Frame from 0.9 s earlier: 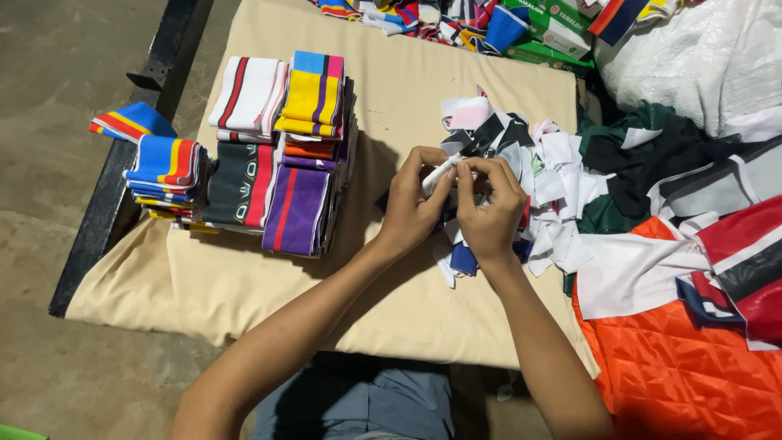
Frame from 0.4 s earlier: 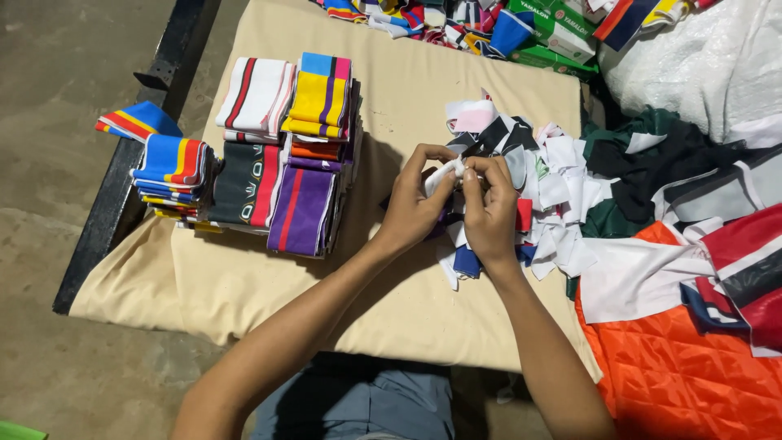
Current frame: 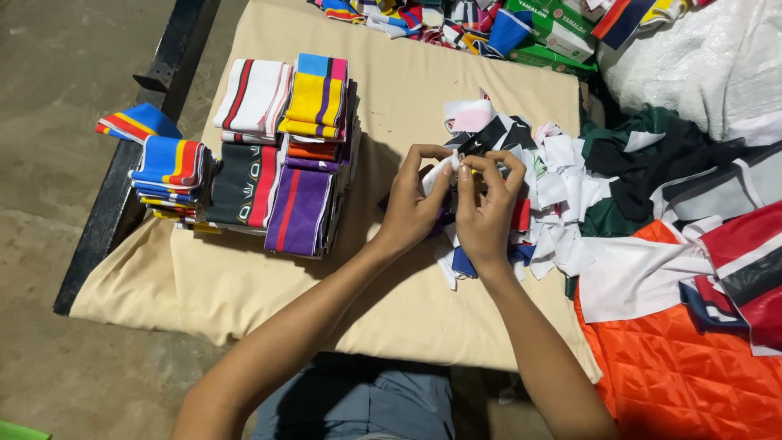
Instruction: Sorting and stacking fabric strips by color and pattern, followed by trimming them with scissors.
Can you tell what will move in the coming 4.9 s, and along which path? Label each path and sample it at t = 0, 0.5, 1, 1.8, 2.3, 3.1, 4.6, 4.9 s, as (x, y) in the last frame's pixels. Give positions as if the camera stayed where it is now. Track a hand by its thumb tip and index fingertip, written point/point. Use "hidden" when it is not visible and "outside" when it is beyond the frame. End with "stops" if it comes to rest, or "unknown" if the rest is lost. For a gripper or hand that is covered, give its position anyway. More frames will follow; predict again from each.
black thread snips with white-wrapped handle: (447, 166) (443, 165) (444, 162) (439, 154) (432, 145) (439, 167) (432, 152) (429, 153)
narrow white fabric strip: (456, 161) (452, 165) (456, 162) (452, 158) (463, 178) (456, 176) stops
left hand: (447, 168)/(450, 151) (442, 165)/(444, 150) (441, 164)/(446, 143) (433, 157)/(437, 139) (428, 151)/(430, 124) (443, 162)/(444, 150) (423, 142)/(447, 157) (436, 155)/(444, 159)
right hand: (465, 167)/(461, 167) (452, 178)/(456, 178) (465, 167)/(464, 164) (468, 161)/(473, 144) (507, 201)/(514, 193) (466, 173)/(457, 178) (480, 166)/(475, 185) (462, 180)/(464, 182)

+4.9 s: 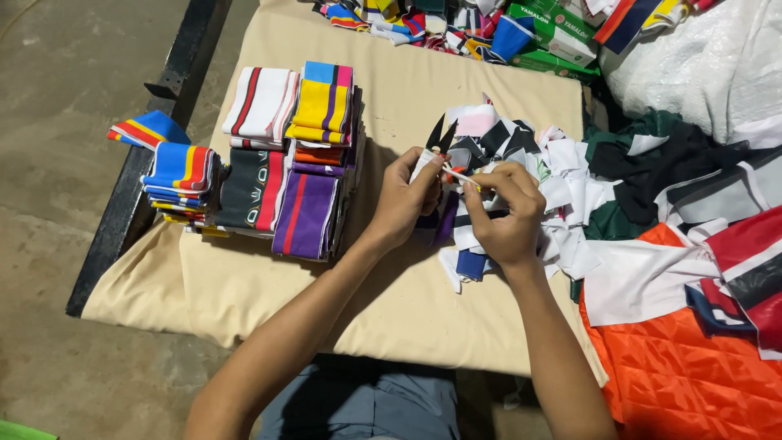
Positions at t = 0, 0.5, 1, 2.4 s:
black thread snips with white-wrapped handle: (435, 155) (448, 157) (447, 193) (451, 174)
narrow white fabric strip: (461, 176) (473, 165) (468, 191) (469, 174)
left hand: (442, 157)/(450, 161) (441, 161)/(460, 153) (457, 207)/(469, 181) (457, 190)/(471, 158)
right hand: (468, 181)/(470, 183) (498, 169)/(493, 151) (495, 186)/(482, 179) (470, 179)/(469, 176)

